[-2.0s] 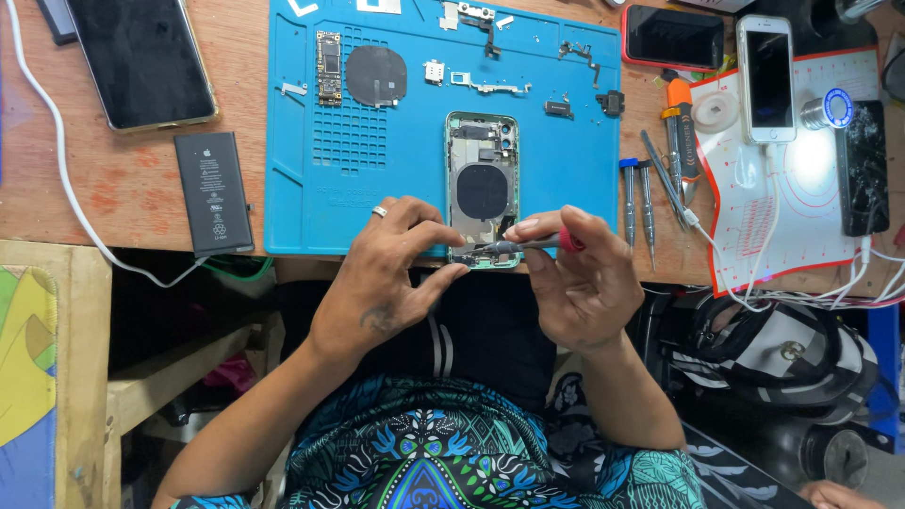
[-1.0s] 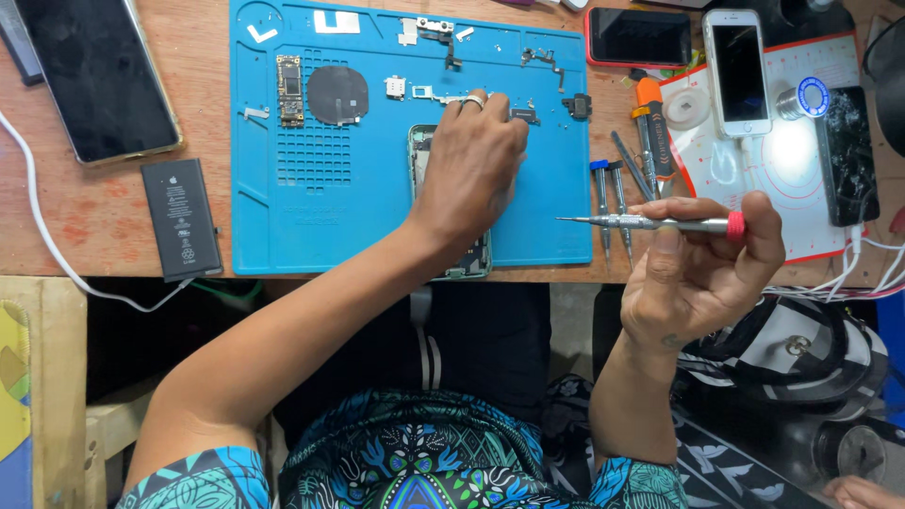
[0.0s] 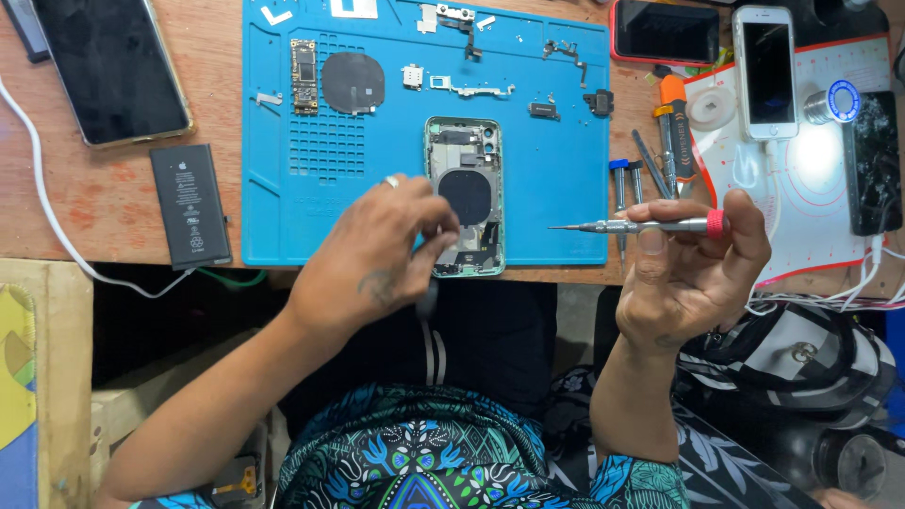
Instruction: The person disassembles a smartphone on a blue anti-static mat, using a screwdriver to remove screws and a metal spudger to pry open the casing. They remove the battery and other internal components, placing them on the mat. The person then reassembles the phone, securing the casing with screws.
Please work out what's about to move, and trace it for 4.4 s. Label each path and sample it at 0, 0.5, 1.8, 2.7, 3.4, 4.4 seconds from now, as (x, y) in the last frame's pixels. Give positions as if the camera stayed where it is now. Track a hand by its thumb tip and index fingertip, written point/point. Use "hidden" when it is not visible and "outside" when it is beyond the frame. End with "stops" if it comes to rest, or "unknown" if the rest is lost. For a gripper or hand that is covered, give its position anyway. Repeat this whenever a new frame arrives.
red-capped precision screwdriver: (645, 226) (571, 251) (517, 265) (522, 266) (561, 257) (545, 171)
left hand: (450, 244)/(447, 235) (423, 289)/(417, 266) (428, 268)/(417, 262) (436, 266)/(418, 262) (433, 270)/(418, 260) (429, 257)/(420, 254)
right hand: (651, 229)/(730, 202) (576, 253)/(637, 223) (522, 270)/(574, 232) (529, 270)/(580, 232) (565, 259)/(626, 221) (521, 160)/(524, 147)

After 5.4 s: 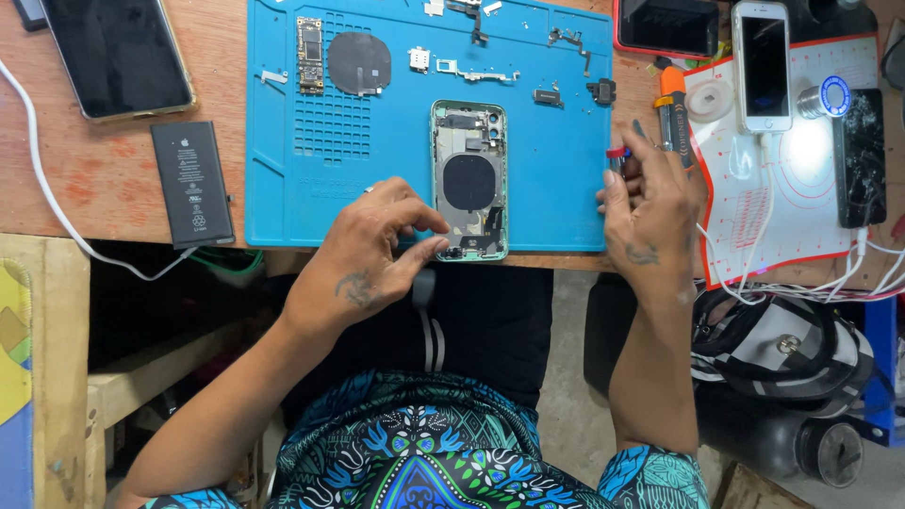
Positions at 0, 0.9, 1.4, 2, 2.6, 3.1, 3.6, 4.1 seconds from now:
red-capped precision screwdriver: (618, 177) (631, 199) stops
black-capped precision screwdriver: (638, 187) (638, 187) (671, 181) (701, 163) (487, 262) (469, 259) (440, 255) (439, 260)
right hand: (613, 175)/(623, 134) (660, 175)/(668, 155) (651, 190)/(667, 176) (696, 170)/(708, 160) (496, 264)/(535, 234) (478, 263)/(507, 225) (460, 258)/(478, 218) (462, 256)/(477, 225)

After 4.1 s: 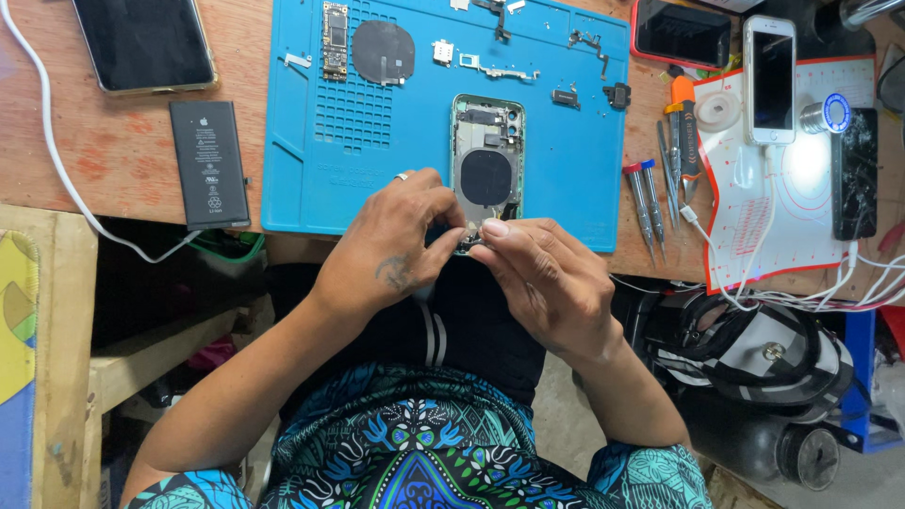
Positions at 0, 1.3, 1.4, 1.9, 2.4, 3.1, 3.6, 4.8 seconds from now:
black-capped precision screwdriver: (485, 243) (509, 246) (512, 246) (515, 242) (578, 230) (626, 228) (671, 223) (668, 223)
left hand: (462, 234)/(452, 225) (459, 231)/(451, 226) (460, 233)/(449, 226) (461, 236)/(452, 230) (470, 237)/(467, 227) (532, 233)/(526, 220) (551, 138)/(553, 138) (534, 125)/(546, 129)
right hand: (476, 251)/(496, 219) (502, 256)/(524, 228) (509, 253)/(530, 222) (513, 251)/(543, 221) (582, 237)/(645, 204) (632, 234)/(706, 209) (678, 227)/(751, 212) (673, 227)/(744, 210)

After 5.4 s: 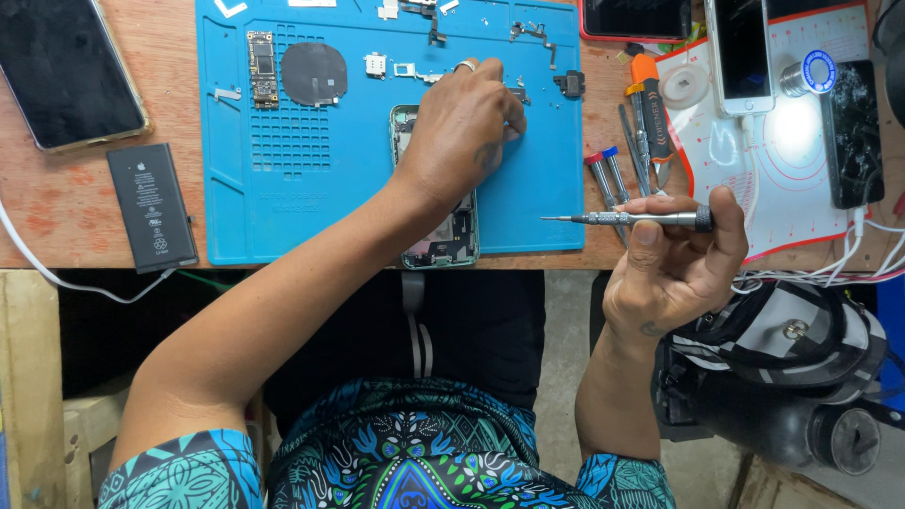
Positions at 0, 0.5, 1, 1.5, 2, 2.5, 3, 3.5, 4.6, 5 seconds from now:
black-capped precision screwdriver: (635, 219) (642, 220) (632, 240) (589, 189) (580, 187) (564, 198) stops
left hand: (506, 128)/(516, 132) (522, 108)/(529, 105) (400, 230)/(408, 224) (426, 254)/(415, 246) (415, 259)/(415, 248) (425, 284)/(419, 245) (429, 281)/(420, 252) (426, 280)/(423, 253) (409, 236)/(390, 181) (415, 228)/(388, 168)
right hand: (640, 221)/(711, 198) (652, 221)/(731, 193) (652, 223)/(698, 182) (580, 184)/(592, 147) (575, 177)/(588, 147) (468, 229)/(470, 199) (477, 217)/(481, 211) (475, 217)/(477, 214) (478, 239)/(487, 203) (499, 247)/(504, 212)

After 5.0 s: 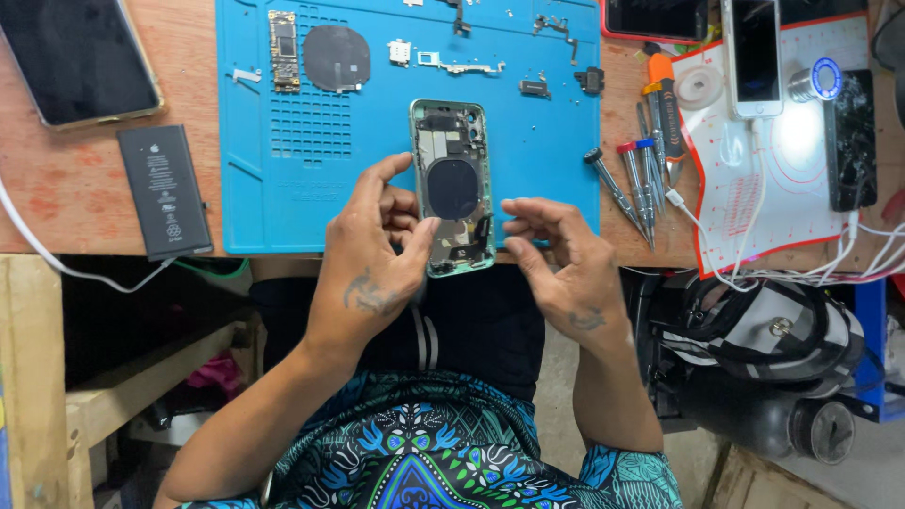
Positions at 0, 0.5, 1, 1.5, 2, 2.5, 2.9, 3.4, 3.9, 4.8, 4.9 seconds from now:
open green smartphone housing: (452, 187) (441, 154) (445, 155) (445, 153) (447, 152) (461, 156) (476, 171) (478, 170) (476, 166) (469, 158) (470, 157)
red-capped precision screwdriver: (638, 187) (638, 187) (638, 187) (635, 165) (631, 200) (621, 224) (479, 252) (439, 227) (431, 219) (416, 209) (418, 213)
left hand: (434, 220)/(407, 158) (415, 193)/(400, 141) (418, 194)/(407, 145) (418, 194)/(407, 153) (420, 194)/(408, 156) (426, 201)/(417, 172) (431, 217)/(416, 194) (433, 218)/(418, 195) (433, 215)/(419, 195) stops
right hand: (514, 241)/(522, 206) (645, 176)/(659, 171) (638, 169)/(656, 173) (631, 167)/(647, 163) (608, 198)/(630, 197) (644, 213)/(635, 213) (512, 253)/(576, 214) (470, 234)/(501, 190) (468, 226)/(499, 177) (454, 216)/(470, 149) (445, 213)/(463, 155)

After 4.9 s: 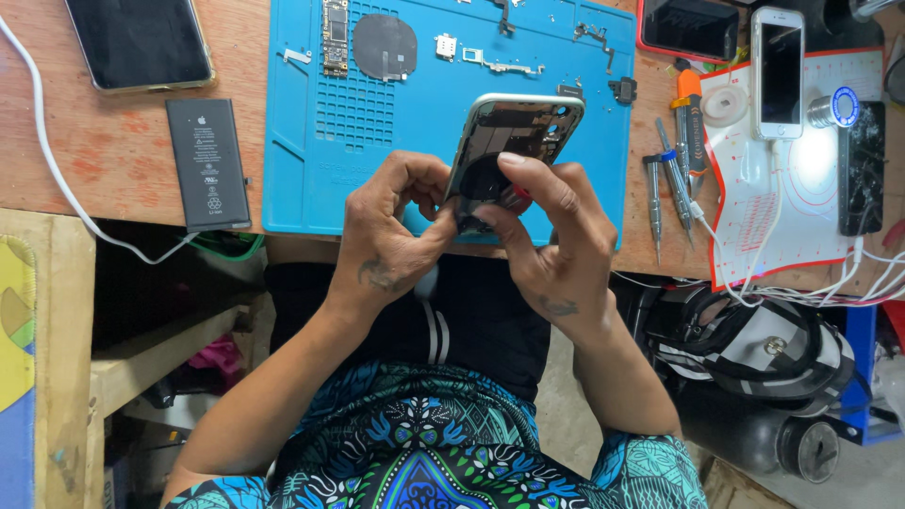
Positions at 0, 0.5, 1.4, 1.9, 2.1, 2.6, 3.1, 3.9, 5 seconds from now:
open green smartphone housing: (506, 156) (499, 149) (495, 147) (495, 146) (495, 147) (494, 147) (492, 148) (491, 146) (477, 146)
red-capped precision screwdriver: (503, 197) (509, 187) (507, 178) (500, 177) (499, 177) (507, 178) (548, 182) (519, 198) (660, 143)
left hand: (467, 204)/(451, 183) (459, 197)/(449, 171) (457, 196)/(449, 171) (454, 195)/(448, 167) (454, 193)/(447, 166) (453, 196)/(446, 169) (455, 193)/(448, 168) (455, 193)/(445, 167) (446, 189)/(437, 166)
right hand: (479, 209)/(507, 151) (496, 207)/(528, 137) (481, 200)/(525, 128) (469, 197)/(504, 123) (469, 210)/(505, 127) (488, 203)/(532, 123) (519, 202)/(589, 133) (498, 219)/(546, 155) (644, 141)/(728, 109)

